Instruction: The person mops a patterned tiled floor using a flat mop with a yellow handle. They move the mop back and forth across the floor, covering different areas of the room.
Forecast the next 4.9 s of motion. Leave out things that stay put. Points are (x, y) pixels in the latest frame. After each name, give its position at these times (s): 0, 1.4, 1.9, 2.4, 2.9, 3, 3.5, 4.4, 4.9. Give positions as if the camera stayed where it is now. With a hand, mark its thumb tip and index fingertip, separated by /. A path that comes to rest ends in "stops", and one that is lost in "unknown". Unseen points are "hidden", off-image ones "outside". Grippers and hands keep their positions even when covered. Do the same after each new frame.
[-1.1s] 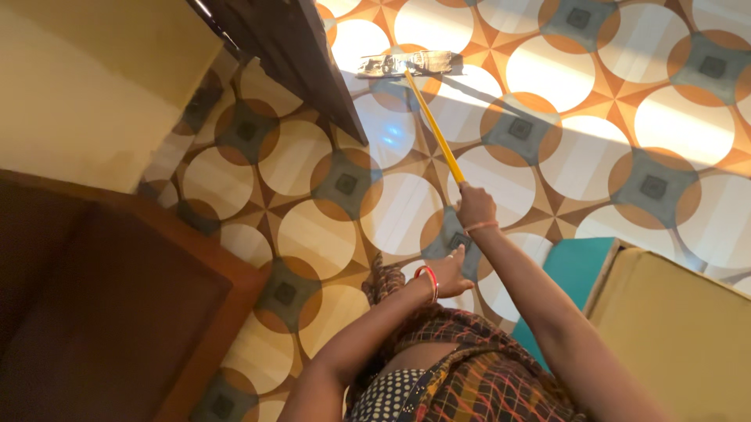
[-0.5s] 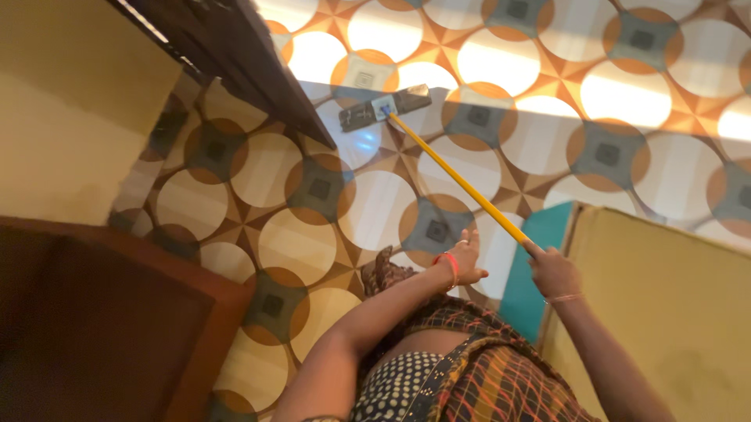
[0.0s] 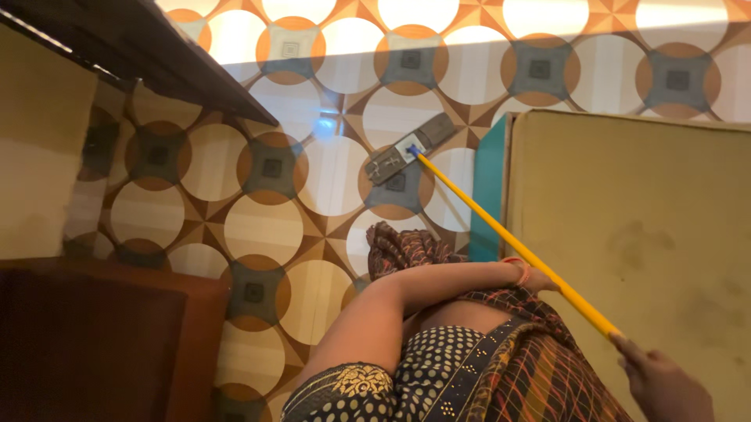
flat mop with yellow handle: (499, 230) (387, 1) (431, 93) (480, 174) (447, 128) (436, 104) outside (448, 57) (503, 154)
left hand: (546, 301)/(564, 284) (417, 125)/(405, 102) (473, 181)/(469, 149) (554, 269)/(546, 251) (512, 213)/(512, 206) (493, 188)/(495, 178) (399, 63)/(401, 41) (491, 142)/(494, 110) (564, 261)/(572, 256)
right hand: (619, 362)/(613, 334) (430, 79)/(432, 67) (483, 177)/(486, 157) (559, 259)/(563, 240) (506, 200)/(508, 188) (489, 174)/(492, 161) (406, 58)/(409, 54) (517, 130)/(516, 112) (585, 248)/(587, 227)

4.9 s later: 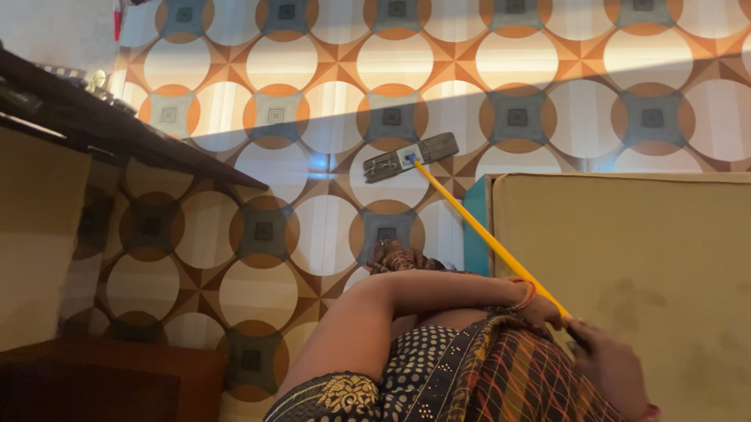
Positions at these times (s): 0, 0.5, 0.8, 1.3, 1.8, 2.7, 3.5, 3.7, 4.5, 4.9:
flat mop with yellow handle: (483, 234) (454, 168) (410, 86) outside (394, 37) (451, 138) outside outside (380, 43) (424, 80)
left hand: (556, 343)/(564, 333) (522, 246)/(520, 250) (459, 148)/(459, 148) (396, 128)/(389, 125) (432, 143)/(419, 121) (537, 196)/(529, 179) (382, 67)/(372, 47) (372, 81)/(363, 69) (462, 100)/(445, 73) (537, 114)/(528, 111)
right hand: (570, 343)/(571, 318) (522, 242)/(516, 228) (450, 137)/(452, 136) (414, 51)/(414, 41) (440, 109)/(435, 93) (539, 202)/(530, 189) (373, 40)/(370, 32) outside (464, 92)/(449, 71) (531, 105)/(517, 92)

